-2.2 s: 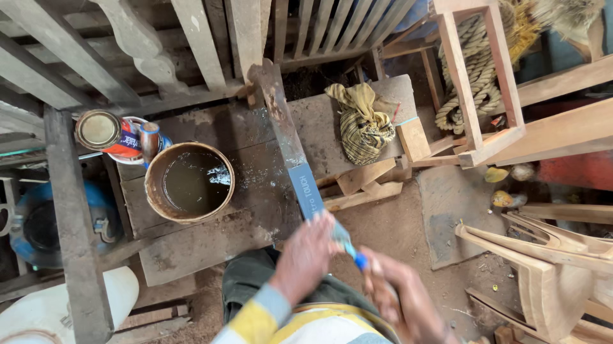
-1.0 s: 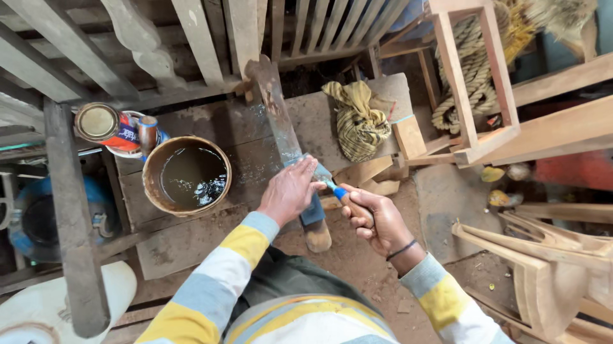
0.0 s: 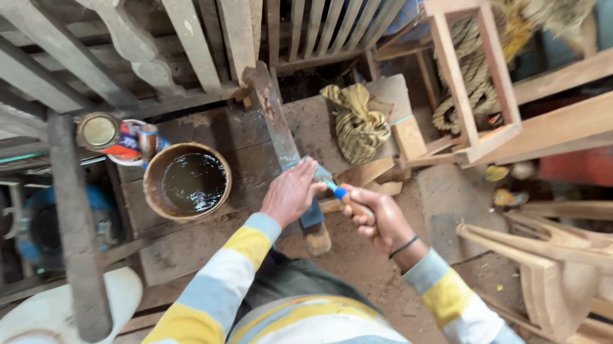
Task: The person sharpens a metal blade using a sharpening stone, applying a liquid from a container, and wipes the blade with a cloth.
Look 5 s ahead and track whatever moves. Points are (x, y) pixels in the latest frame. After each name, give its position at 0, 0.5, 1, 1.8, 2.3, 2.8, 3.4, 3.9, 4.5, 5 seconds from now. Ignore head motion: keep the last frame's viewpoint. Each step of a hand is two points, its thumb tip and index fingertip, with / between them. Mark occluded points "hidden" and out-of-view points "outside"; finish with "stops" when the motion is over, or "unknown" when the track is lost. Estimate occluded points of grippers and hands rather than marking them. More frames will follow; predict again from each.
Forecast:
chisel with wooden handle and blue collar: (339, 192) (343, 195) (330, 193) (357, 254) (356, 265) (352, 272) (341, 241) (345, 248) (340, 217) (349, 222)
left hand: (325, 193)/(320, 178) (326, 191)/(317, 171) (313, 193)/(309, 177) (337, 239)/(328, 214) (334, 247)/(324, 221) (333, 251)/(320, 223) (319, 229)/(310, 204) (324, 235)/(317, 217) (322, 211)/(314, 189) (329, 215)/(321, 193)
right hand: (356, 198)/(341, 194) (359, 199)/(345, 201) (348, 199)/(332, 198) (370, 250)/(355, 241) (369, 262)/(352, 251) (361, 264)/(347, 253) (354, 243)/(339, 234) (358, 247)/(343, 237) (355, 223)/(340, 218) (364, 228)/(348, 228)

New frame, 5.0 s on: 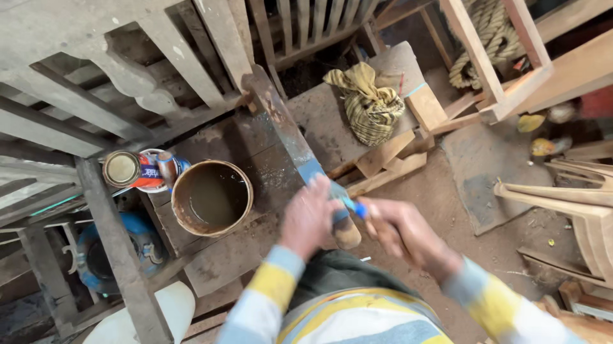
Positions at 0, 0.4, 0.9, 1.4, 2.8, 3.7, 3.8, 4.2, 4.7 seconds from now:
chisel with wooden handle and blue collar: (358, 209) (370, 248) (374, 252) (371, 242) (360, 220) (350, 191) (362, 216) (347, 182) (349, 184)
left hand: (337, 207)/(325, 186) (344, 236)/(331, 215) (348, 235)/(332, 208) (346, 226)/(329, 198) (341, 217)/(334, 204) (333, 189)/(323, 171) (342, 211)/(332, 193) (331, 179)/(317, 161) (334, 182)/(320, 162)
right hand: (373, 213)/(359, 216) (382, 241)/(365, 236) (383, 242)/(369, 237) (382, 233)/(367, 229) (376, 220)/(359, 215) (366, 194)/(351, 191) (376, 217)/(360, 212) (363, 185)/(347, 183) (367, 188)/(351, 186)

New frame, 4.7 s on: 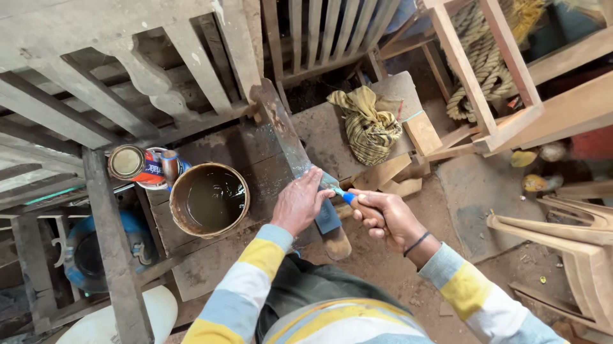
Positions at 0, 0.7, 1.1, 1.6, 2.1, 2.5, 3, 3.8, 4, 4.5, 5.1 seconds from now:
chisel with wooden handle and blue collar: (348, 197) (367, 242) (362, 196) (345, 204) (335, 202) (330, 211) (329, 241) (351, 215) (351, 213) (358, 238) (357, 240)
left hand: (334, 195)/(321, 174) (347, 230)/(332, 205) (344, 194)/(333, 174) (328, 204)/(322, 187) (317, 199)/(308, 185) (313, 213)/(308, 201) (276, 195)/(269, 170) (311, 230)/(304, 199) (314, 233)/(308, 200) (331, 264)/(316, 219) (326, 249)/(310, 210)
right hand: (365, 201)/(349, 198) (380, 239)/(363, 232) (379, 200)/(363, 197) (362, 206)/(346, 206) (350, 205)/(335, 200) (341, 212)/(331, 217) (352, 251)/(327, 227) (354, 222)/(336, 208) (350, 219)/(334, 204) (357, 242)/(337, 224) (351, 241)/(332, 219)

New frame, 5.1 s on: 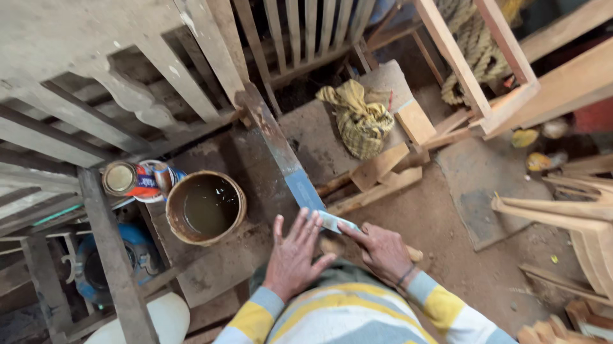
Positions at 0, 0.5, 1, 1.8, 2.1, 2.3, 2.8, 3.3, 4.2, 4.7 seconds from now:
chisel with wooden handle and blue collar: (362, 235) (358, 234) (361, 238) (336, 183) (351, 239) (332, 193) (336, 211) (389, 250) (392, 303) (369, 289)
left hand: (330, 246)/(312, 207) (328, 245)/(310, 207) (329, 248)/(310, 211) (304, 196)/(290, 167) (318, 246)/(303, 213) (303, 208)/(290, 180) (304, 221)/(292, 192) (330, 200)/(326, 168) (368, 243)/(373, 203) (341, 229)/(344, 197)
right hand: (356, 236)/(335, 215) (354, 238)/(333, 215) (353, 240)/(334, 219) (331, 194)/(314, 175) (340, 239)/(327, 221) (327, 206)/(311, 189) (331, 218)/(316, 201) (385, 231)/(370, 206) (395, 277)/(374, 247) (371, 260)/(349, 237)

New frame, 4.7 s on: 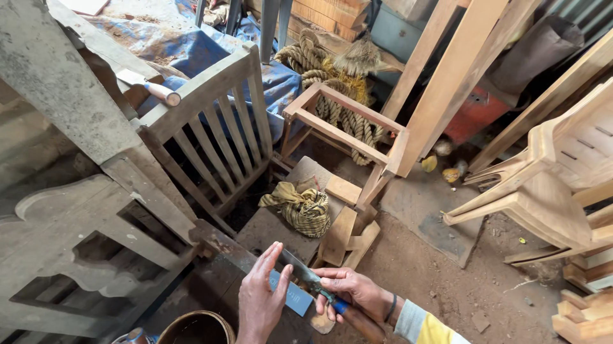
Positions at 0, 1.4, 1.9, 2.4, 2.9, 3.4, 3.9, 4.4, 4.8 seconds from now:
chisel with wooden handle and blue collar: (336, 302) (333, 289) (336, 291) (325, 285) (318, 284) (329, 289) (324, 290) (327, 287) (307, 268)
left hand: (289, 267)/(279, 243) (279, 252)/(274, 230) (282, 255)/(274, 231) (282, 287)/(272, 264) (301, 288)/(286, 271) (307, 294)/(302, 281) (305, 294)/(301, 285) (306, 289)/(304, 280) (296, 277)/(291, 268)
right hand: (325, 279)/(304, 275) (326, 259)/(302, 259) (327, 260)/(303, 261) (317, 270)/(306, 275) (312, 272)/(301, 277) (331, 278)/(313, 278) (323, 276)/(305, 276) (326, 273)/(309, 273) (314, 261)/(296, 262)

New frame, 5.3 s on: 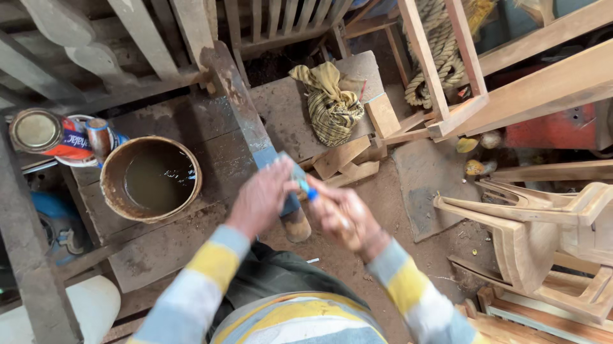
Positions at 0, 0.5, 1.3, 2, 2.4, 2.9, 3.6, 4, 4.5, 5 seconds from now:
chisel with wooden handle and blue collar: (310, 193) (317, 193) (327, 222) (302, 191) (301, 196) (306, 200) (322, 209) (328, 210) (335, 211) (343, 232)
left hand: (293, 190)/(295, 177) (294, 190)/(300, 176) (305, 221)/(309, 207) (281, 190)/(280, 173) (283, 198)/(283, 184) (281, 201)/(288, 194) (251, 152)/(244, 128) (275, 206)/(286, 176) (280, 213)/(287, 183) (285, 231)/(294, 196)
right hand: (324, 191)/(305, 180) (329, 191)/(310, 181) (337, 216)/(318, 202) (315, 189)/(298, 181) (313, 194)/(292, 181) (315, 198)/(297, 188) (324, 224)/(314, 192) (332, 224)/(319, 199) (338, 226)/(323, 201) (342, 240)/(327, 215)

